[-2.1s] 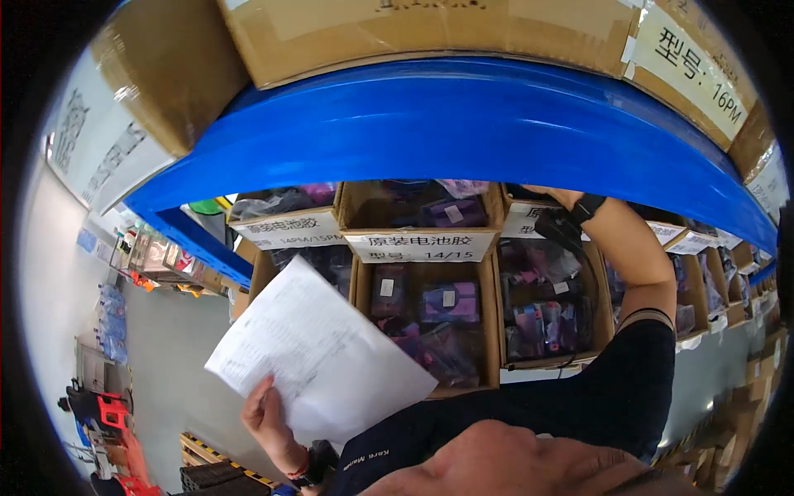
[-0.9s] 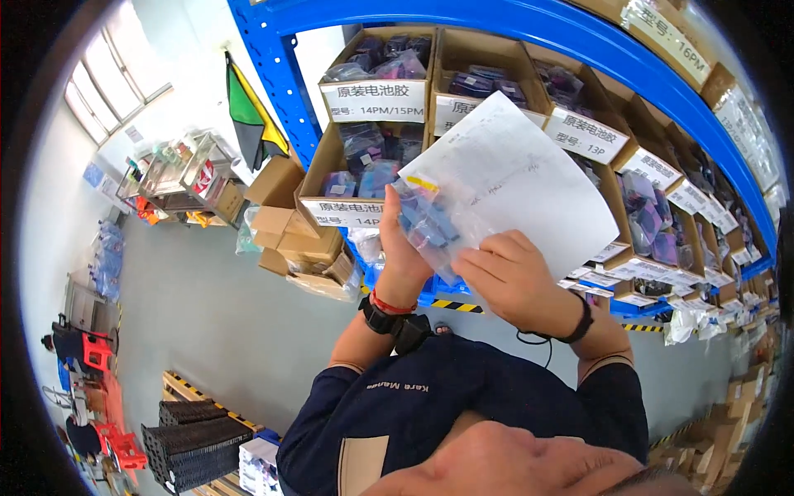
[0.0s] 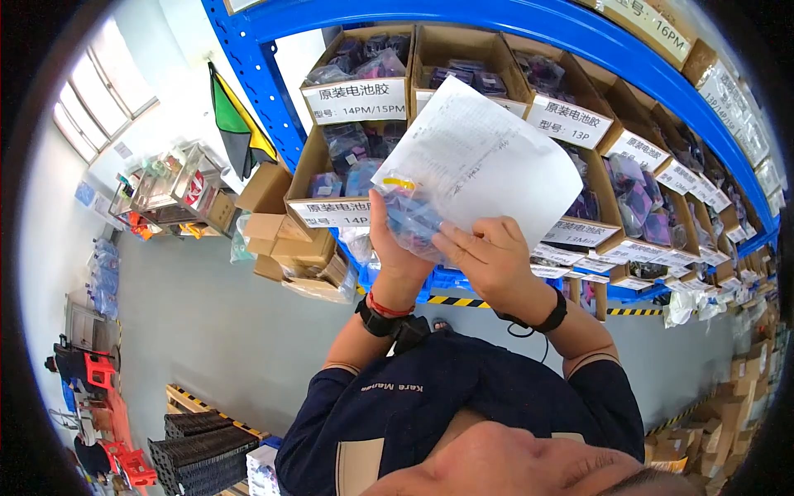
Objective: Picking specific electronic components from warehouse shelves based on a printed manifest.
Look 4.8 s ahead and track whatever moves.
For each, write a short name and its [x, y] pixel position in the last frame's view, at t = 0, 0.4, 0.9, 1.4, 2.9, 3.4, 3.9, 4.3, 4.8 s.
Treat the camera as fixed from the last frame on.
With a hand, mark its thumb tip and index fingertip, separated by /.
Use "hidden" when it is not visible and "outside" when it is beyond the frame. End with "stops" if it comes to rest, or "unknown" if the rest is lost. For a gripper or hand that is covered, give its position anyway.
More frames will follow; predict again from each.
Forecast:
printed paper manifest: [481, 167] [490, 171] [492, 178] [482, 177] [467, 182] [499, 97] [509, 80] [459, 131] [373, 208]
clear bag of adhesive strips with yellow label: [416, 221] [418, 217] [426, 217] [427, 217] [419, 198] [443, 67] [460, 60] [458, 73] [458, 73]
bunch of pink adhesive strips: hidden hidden hidden hidden [533, 196] [599, 189] [611, 193] [583, 202] [503, 193]
left hand: [371, 192]/[411, 181] [375, 192]/[413, 180] [387, 188]/[421, 177] [385, 189]/[421, 179] [382, 173]/[420, 163] [416, 55]/[446, 54] [435, 37]/[452, 65] [406, 108]/[398, 93] [343, 267]/[339, 239]
right hand: [463, 261]/[447, 239] [457, 250]/[442, 229] [468, 246]/[460, 235] [463, 247]/[458, 235] [539, 220]/[549, 207] [612, 205]/[621, 194] [624, 209]/[632, 200] [595, 215]/[603, 204] [521, 213]/[529, 195]

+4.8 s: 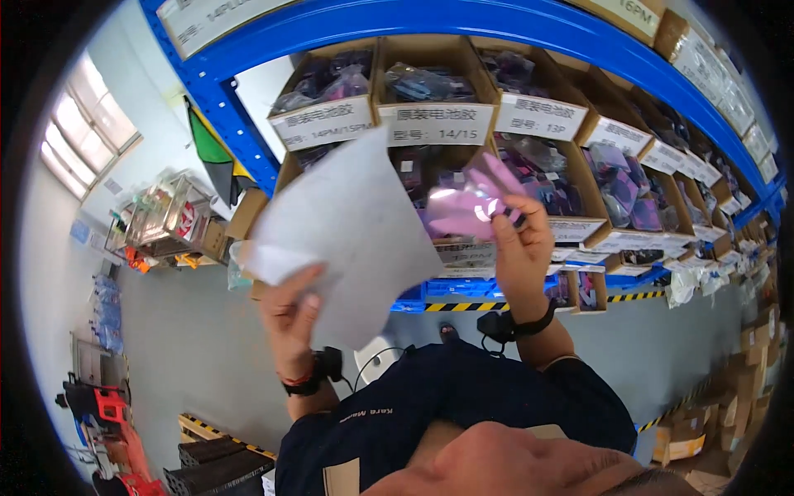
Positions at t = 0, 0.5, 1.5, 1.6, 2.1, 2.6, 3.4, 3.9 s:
printed paper manifest: [345, 236] [363, 264] [352, 321] [353, 319] [384, 306] [413, 325] [561, 321] [609, 311]
bunch of pink adhesive strips: [474, 205] [325, 328] [318, 369] [318, 367] [334, 347] [386, 374] [529, 378] [582, 353]
left hand: [321, 298]/[316, 269] [320, 333]/[329, 315] [312, 370]/[318, 356] [313, 368]/[320, 354] [329, 343]/[346, 335] [368, 381]/[373, 363] [528, 370]/[519, 364] [576, 350]/[573, 341]
right hand: [494, 223]/[502, 203] [346, 344]/[340, 321] [328, 357]/[329, 349] [328, 357]/[329, 349] [353, 348]/[351, 335] [416, 373]/[412, 360] [556, 382]/[554, 370] [600, 362]/[605, 348]

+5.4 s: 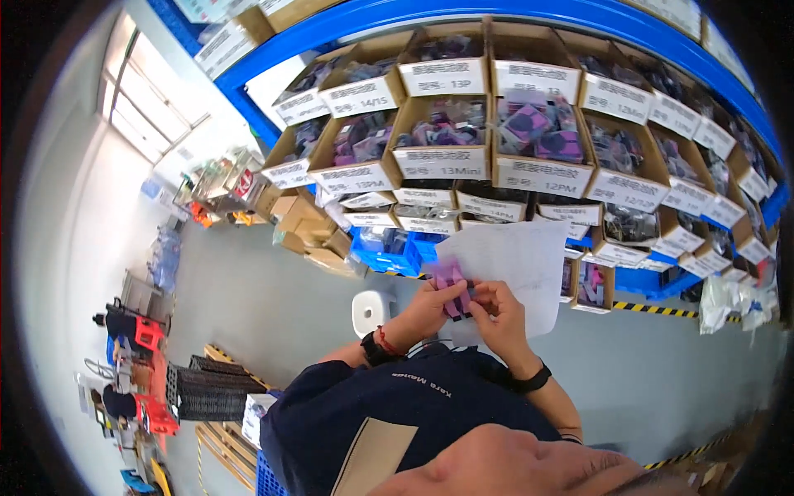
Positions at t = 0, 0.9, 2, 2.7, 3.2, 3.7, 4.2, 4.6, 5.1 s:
printed paper manifest: [506, 275] [393, 272] [256, 270] [256, 258] [258, 254] stops
bunch of pink adhesive strips: [452, 289] [354, 302] [247, 309] [246, 290] [247, 289] stops
left hand: [458, 282]/[467, 281] [359, 295]/[367, 291] [243, 305]/[244, 300] [242, 286]/[244, 282] [243, 285]/[246, 280] [241, 283]/[245, 278] [245, 280]/[249, 275] stops
right hand: [472, 306]/[477, 289] [373, 309]/[373, 294] [249, 13]/[253, 11] [248, 18]/[250, 13] [245, 7]/[242, 5] [248, 6]/[247, 7] [253, 13]/[254, 9] [246, 15]/[249, 12] [252, 12]/[254, 9]

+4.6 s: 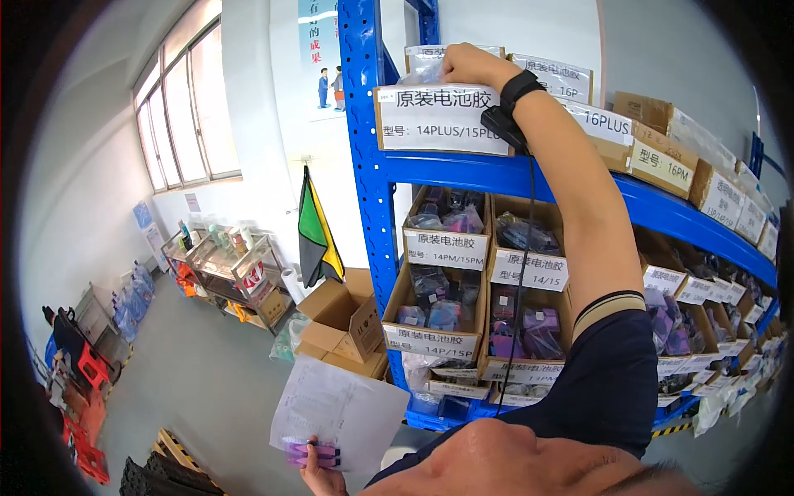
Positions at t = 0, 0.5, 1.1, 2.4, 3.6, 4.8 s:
printed paper manifest: [339, 413] [336, 417] [341, 415] [338, 410] [339, 409] [354, 425]
right hand: [445, 79]/[445, 78] [451, 81]/[453, 78] [469, 67]/[455, 65] [452, 90]/[454, 88] [446, 84]/[451, 86] [513, 96]/[519, 106]

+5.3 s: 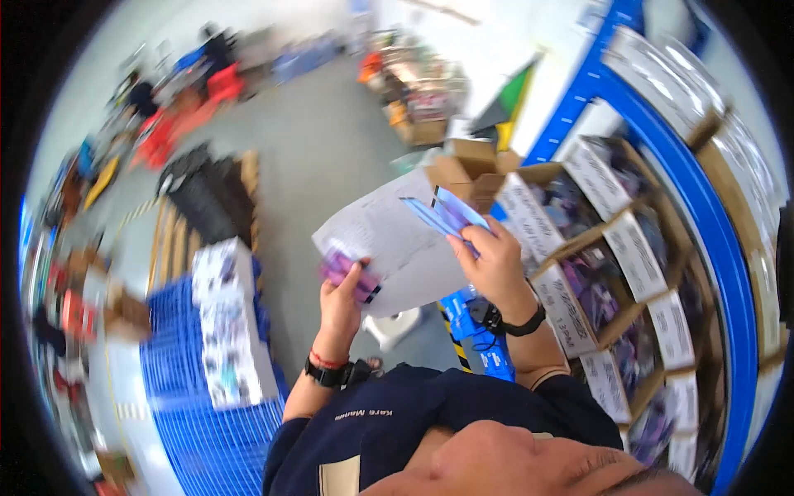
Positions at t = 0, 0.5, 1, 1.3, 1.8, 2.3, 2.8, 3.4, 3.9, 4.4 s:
printed paper manifest: [397, 246] [283, 444] outside outside [123, 490] [94, 464] hidden hidden hidden hidden
bunch of pink adhesive strips: [350, 275] [279, 480] outside outside outside hidden hidden hidden hidden hidden
bunch of blue-and-pink adhesive strips: [447, 216] [279, 442] [208, 480] [161, 440] [85, 424] hidden hidden hidden hidden hidden
left hand: [356, 268]/[362, 264] [273, 474]/[273, 465] outside outside outside unknown
right hand: [455, 241]/[465, 238] [300, 428]/[292, 430] [223, 481]/[219, 481] [172, 443]/[169, 443] [92, 428]/[89, 427] unknown

